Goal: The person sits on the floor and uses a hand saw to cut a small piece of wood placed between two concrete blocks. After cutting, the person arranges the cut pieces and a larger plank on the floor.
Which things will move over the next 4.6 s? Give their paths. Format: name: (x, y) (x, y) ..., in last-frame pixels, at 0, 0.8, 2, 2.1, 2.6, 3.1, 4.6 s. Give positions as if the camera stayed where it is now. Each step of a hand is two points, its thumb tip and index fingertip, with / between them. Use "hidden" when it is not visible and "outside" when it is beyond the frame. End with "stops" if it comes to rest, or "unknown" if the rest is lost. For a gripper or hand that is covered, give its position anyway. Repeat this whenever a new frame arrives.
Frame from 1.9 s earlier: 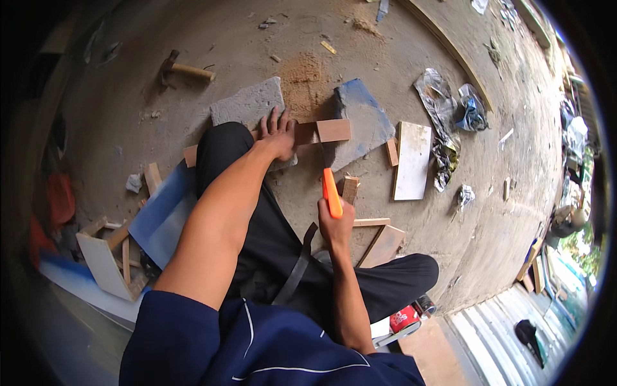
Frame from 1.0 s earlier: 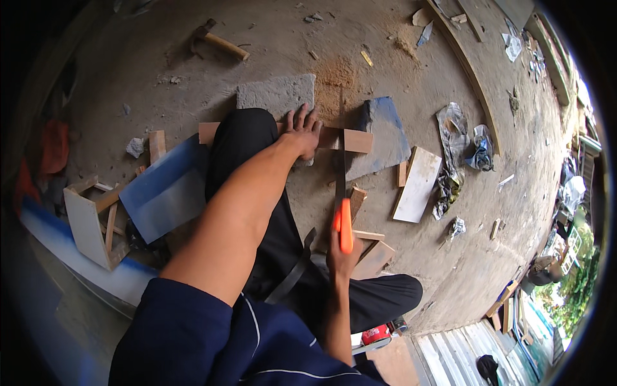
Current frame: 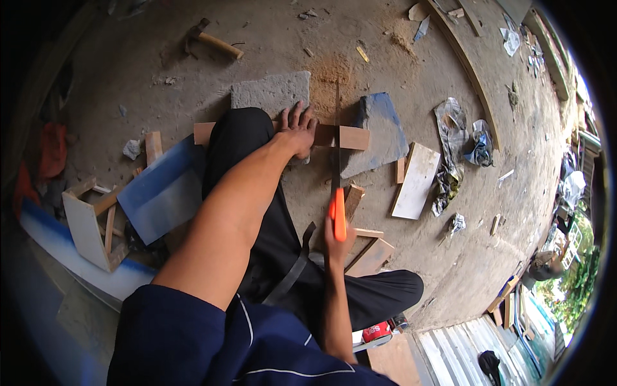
hand saw with orange handle: (339, 196) (338, 184) (349, 195) (349, 193) (337, 195) (336, 234) (329, 235)
right hand: (328, 216)/(331, 217) (327, 205)/(329, 205) (342, 217)/(345, 224) (342, 213)/(344, 221) (324, 213)/(326, 221) (325, 255)/(326, 262) (317, 252)/(319, 256)

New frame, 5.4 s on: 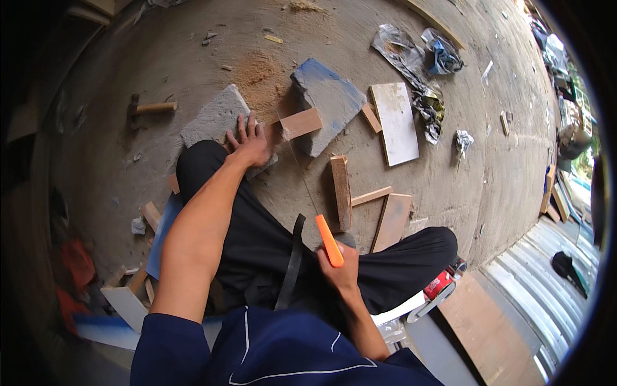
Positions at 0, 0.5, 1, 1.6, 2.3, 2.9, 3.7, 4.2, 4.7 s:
hand saw with orange handle: (321, 222) (327, 208) (314, 178) (335, 229) (314, 192) (312, 202) (321, 203) (313, 183) (319, 197)
right hand: (317, 248)/(321, 246) (326, 234)/(330, 238) (315, 208)/(322, 214) (329, 244)/(335, 247) (313, 222)/(320, 225) (312, 230)/(319, 233) (319, 231)/(322, 234) (316, 211)/(323, 216) (320, 227)/(326, 229)

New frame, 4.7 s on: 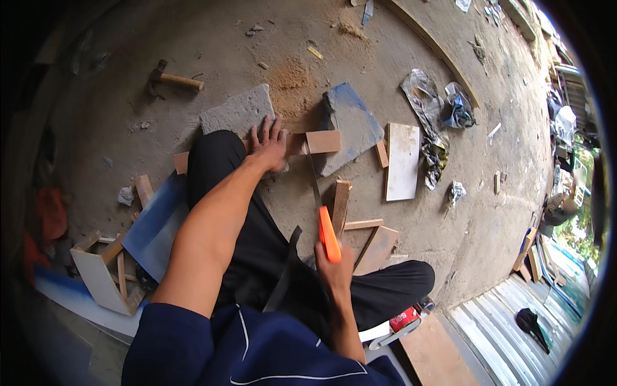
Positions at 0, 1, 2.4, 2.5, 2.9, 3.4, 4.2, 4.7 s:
hand saw with orange handle: (324, 214) (323, 244) (303, 186) (310, 201) (311, 200) (323, 248) (323, 208) (326, 236)
right hand: (319, 243)/(323, 246) (316, 263)/(318, 264) (297, 215)/(301, 215) (300, 231)/(305, 226) (303, 230)/(308, 231) (314, 265)/(318, 263) (318, 241)/(321, 245) (317, 259)/(321, 260)

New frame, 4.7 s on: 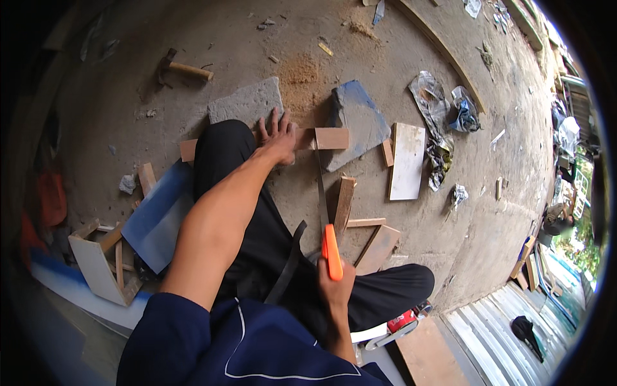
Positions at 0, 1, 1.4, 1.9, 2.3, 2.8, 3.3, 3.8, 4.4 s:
hand saw with orange handle: (330, 232) (328, 242) (324, 241) (318, 194) (313, 203) (308, 191) (308, 192) (314, 219) (313, 185)
left hand: (285, 153)/(290, 122) (286, 153)/(289, 123) (288, 152)/(285, 122) (284, 153)/(284, 123) (284, 153)/(281, 120) (283, 148)/(277, 115) (285, 149)/(274, 115) (285, 150)/(277, 116) (288, 144)/(278, 111)
right hand: (320, 254)/(324, 255) (317, 261)/(322, 257) (316, 261)/(320, 259) (311, 228)/(313, 230) (304, 231)/(310, 228) (301, 220)/(306, 214) (299, 223)/(306, 212) (304, 238)/(310, 232) (307, 217)/(313, 212)

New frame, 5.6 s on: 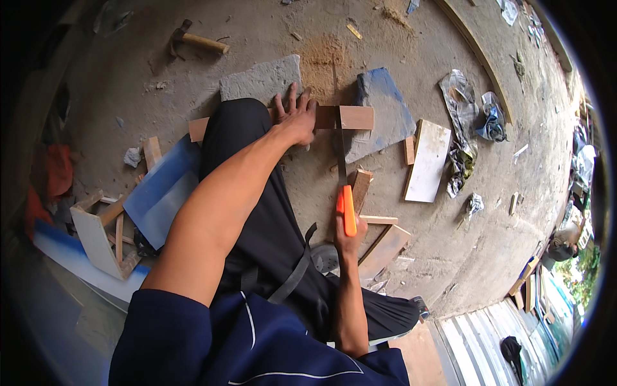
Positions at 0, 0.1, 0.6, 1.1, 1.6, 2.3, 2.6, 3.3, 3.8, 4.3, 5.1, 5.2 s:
hand saw with orange handle: (347, 193) (346, 230) (343, 226) (343, 193) (338, 198) (336, 203) (338, 179) (329, 216) (338, 218) (353, 191) (362, 227) (357, 193)
right hand: (336, 219)/(336, 220) (337, 237)/(339, 238) (336, 237)/(337, 239) (335, 212)/(337, 214) (328, 219)/(329, 222) (327, 223)/(327, 224) (326, 211)/(328, 213) (317, 234)/(323, 234) (326, 243)/(332, 242) (344, 223)/(347, 228) (353, 257)/(356, 258) (348, 226)/(353, 232)

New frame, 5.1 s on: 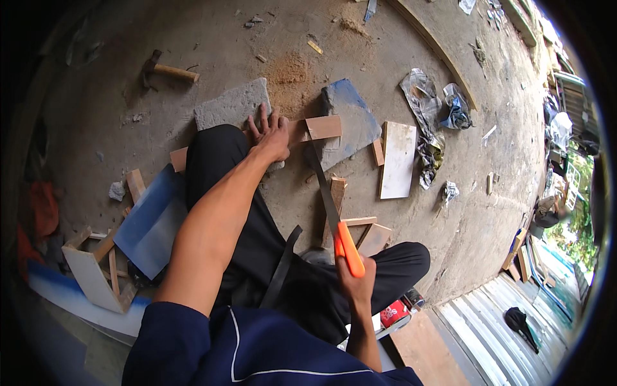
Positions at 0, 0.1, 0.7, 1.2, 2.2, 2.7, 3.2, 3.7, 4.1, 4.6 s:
hand saw with orange handle: (342, 229) (332, 199) (324, 191) (326, 217) (334, 251) (329, 232) (325, 201) (329, 255) (335, 241) (332, 226)
right hand: (338, 257)/(341, 258) (329, 230)/(334, 235) (322, 224)/(328, 228) (320, 250)/(325, 254) (327, 273)/(330, 274) (320, 251)/(323, 252) (320, 232)/(325, 239) (321, 285)/(324, 278) (329, 274)/(332, 273) (324, 257)/(328, 257)

